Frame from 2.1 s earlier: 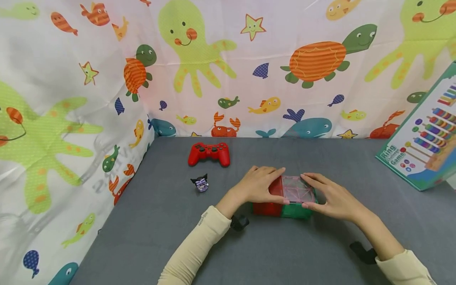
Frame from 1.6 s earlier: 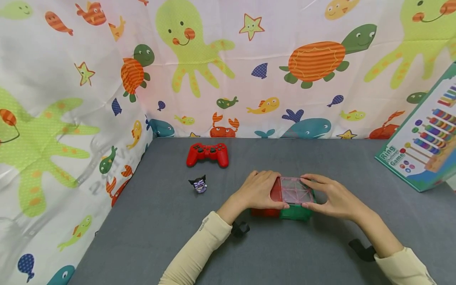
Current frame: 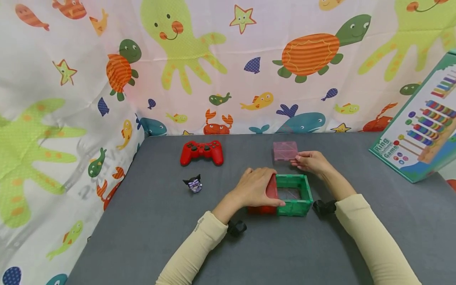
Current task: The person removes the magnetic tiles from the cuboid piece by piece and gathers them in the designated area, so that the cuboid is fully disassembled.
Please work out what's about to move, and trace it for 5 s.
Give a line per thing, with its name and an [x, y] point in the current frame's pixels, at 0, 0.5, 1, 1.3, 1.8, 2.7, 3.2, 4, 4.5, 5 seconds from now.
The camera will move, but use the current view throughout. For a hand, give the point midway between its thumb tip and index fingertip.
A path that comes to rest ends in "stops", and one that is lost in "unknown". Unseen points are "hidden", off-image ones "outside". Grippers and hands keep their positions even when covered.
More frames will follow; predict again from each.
translucent purple-pink square tile: [286, 150] [278, 144] stops
green square tile: [309, 192] [309, 192] [309, 192] [309, 192] [309, 192] [309, 193] [326, 169] [306, 144] stops
green square tile: [294, 208] [294, 208] [294, 208] [294, 208] [294, 208] [294, 208] [294, 208] [294, 208] [294, 207] [337, 151]
right hand: [296, 156] [287, 149] [288, 149] [288, 149] [293, 148] [311, 192] [336, 170] [318, 148] [304, 209] [344, 150]

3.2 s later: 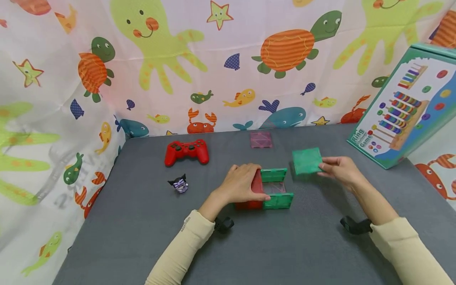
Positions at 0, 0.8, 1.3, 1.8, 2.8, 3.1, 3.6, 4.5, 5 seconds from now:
green square tile: [307, 162] [288, 139] stops
green square tile: [278, 201] [278, 201] [278, 200] [317, 144] [316, 139] stops
green square tile: [274, 175] [274, 175] [274, 175] [274, 175] [274, 175] [272, 178] [270, 182] [263, 160] [263, 164]
translucent purple-pink square tile: [274, 188] [274, 188] [274, 188] [274, 188] [274, 188] [274, 188] [274, 205] [274, 209] [274, 209]
red square tile: [256, 182] [256, 182] [256, 182] [256, 182] [256, 182] [256, 182] [251, 195] stops
red square tile: [249, 205] [249, 205] [249, 205] [249, 205] [249, 205] [249, 205] [247, 217] stops
left hand: [266, 182] [266, 182] [267, 181] [267, 182] [264, 183] [263, 186] [261, 194] stops
right hand: [316, 162] [300, 142] [288, 202] [323, 143] [315, 144] [282, 179] [278, 180] [274, 156] [275, 183]

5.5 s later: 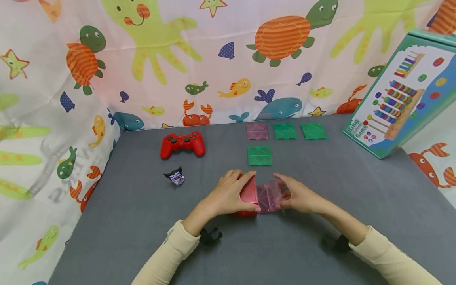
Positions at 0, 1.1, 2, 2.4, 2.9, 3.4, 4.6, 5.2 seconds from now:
translucent purple-pink square tile: [270, 197] [291, 154] stops
red square tile: [249, 190] [249, 190] [322, 145] [323, 153] stops
red square tile: [244, 213] [244, 213] [252, 212] [256, 223] [256, 228] [260, 230] [262, 181] [262, 181]
blue square tile: hidden hidden [245, 184] [251, 192] [252, 199] [252, 199] [256, 208] [277, 179]
green square tile: hidden [224, 195] [232, 197] [237, 206] [236, 210] [239, 215] [241, 223] [244, 224]
pink square tile: hidden hidden [246, 199] [253, 208] [252, 233] stops
left hand: [259, 189] [241, 188] [247, 194] [251, 205] [246, 205] [248, 212] stops
right hand: [276, 190] [264, 180] [331, 145] [333, 154] [279, 205] [271, 211] [264, 206] [286, 173]

